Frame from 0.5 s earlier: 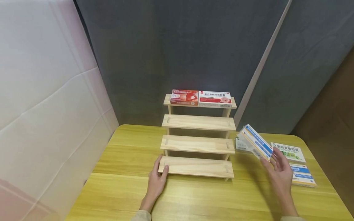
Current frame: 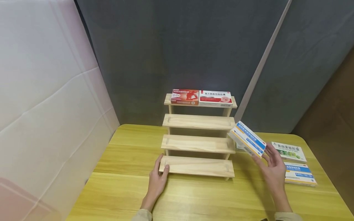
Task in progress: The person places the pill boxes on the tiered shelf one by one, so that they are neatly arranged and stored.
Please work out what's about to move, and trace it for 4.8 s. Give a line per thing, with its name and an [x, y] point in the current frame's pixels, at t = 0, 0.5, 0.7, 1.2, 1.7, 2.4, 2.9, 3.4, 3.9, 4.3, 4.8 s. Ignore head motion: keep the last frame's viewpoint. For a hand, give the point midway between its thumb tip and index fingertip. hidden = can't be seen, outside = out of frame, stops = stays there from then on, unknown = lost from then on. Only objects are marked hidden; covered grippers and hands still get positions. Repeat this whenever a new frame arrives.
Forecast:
blue and white pill box with orange stripe: [247, 140] [237, 136] [234, 134] [223, 132] [216, 127] [207, 124] [200, 123] [195, 119] [189, 118] [184, 119] [184, 119]
right hand: [252, 149] [243, 144] [239, 143] [230, 137] [222, 131] [212, 127] [205, 124] [200, 120] [193, 118] [189, 118] [189, 119]

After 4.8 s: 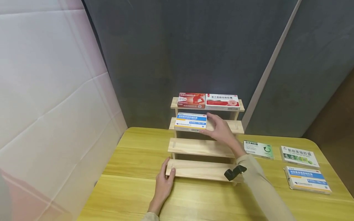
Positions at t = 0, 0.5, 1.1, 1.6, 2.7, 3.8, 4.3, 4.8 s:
right hand: [196, 122] [204, 124] [219, 129] [233, 134] [253, 145] [279, 167] [291, 177] [293, 180]

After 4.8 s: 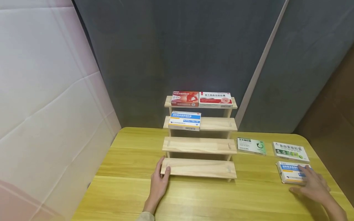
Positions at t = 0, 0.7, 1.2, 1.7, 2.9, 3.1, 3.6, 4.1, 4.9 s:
blue and white pill box with orange stripe: [297, 174] [293, 174] [291, 176] [291, 175] [284, 171] [282, 168] [282, 160] [278, 155] [263, 144]
right hand: [285, 175] [288, 180] [292, 183] [292, 182] [289, 180] [288, 177] [284, 172] [279, 167] [266, 155]

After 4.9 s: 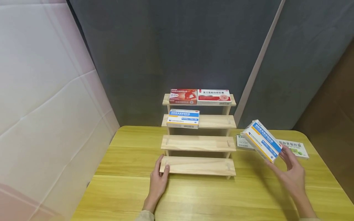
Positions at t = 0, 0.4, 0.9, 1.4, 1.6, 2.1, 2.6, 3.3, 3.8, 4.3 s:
blue and white pill box with orange stripe: [262, 142] [251, 135] [238, 127] [229, 123] [227, 123] [220, 121] [217, 120] stops
right hand: [265, 153] [254, 146] [241, 136] [234, 129] [232, 127] [225, 123] [222, 120] [224, 121] [233, 125] [241, 131]

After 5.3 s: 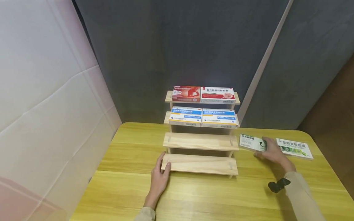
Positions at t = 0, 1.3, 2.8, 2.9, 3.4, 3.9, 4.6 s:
white and green pill box with ring logo: [253, 143] [256, 149] [261, 151] [261, 152] [258, 153] [251, 153] [234, 151]
right hand: [250, 145] [258, 153] [265, 158] [265, 158] [262, 160] [257, 160] [241, 156]

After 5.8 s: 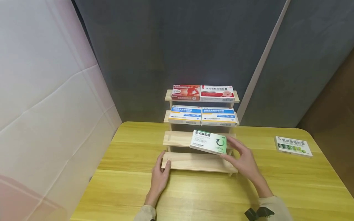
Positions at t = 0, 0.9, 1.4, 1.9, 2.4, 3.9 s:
white and green pill box with ring logo: [209, 142] [195, 139] [189, 137] [186, 136] stops
right hand: [215, 144] [201, 139] [194, 137] [191, 135] [191, 136] [218, 138]

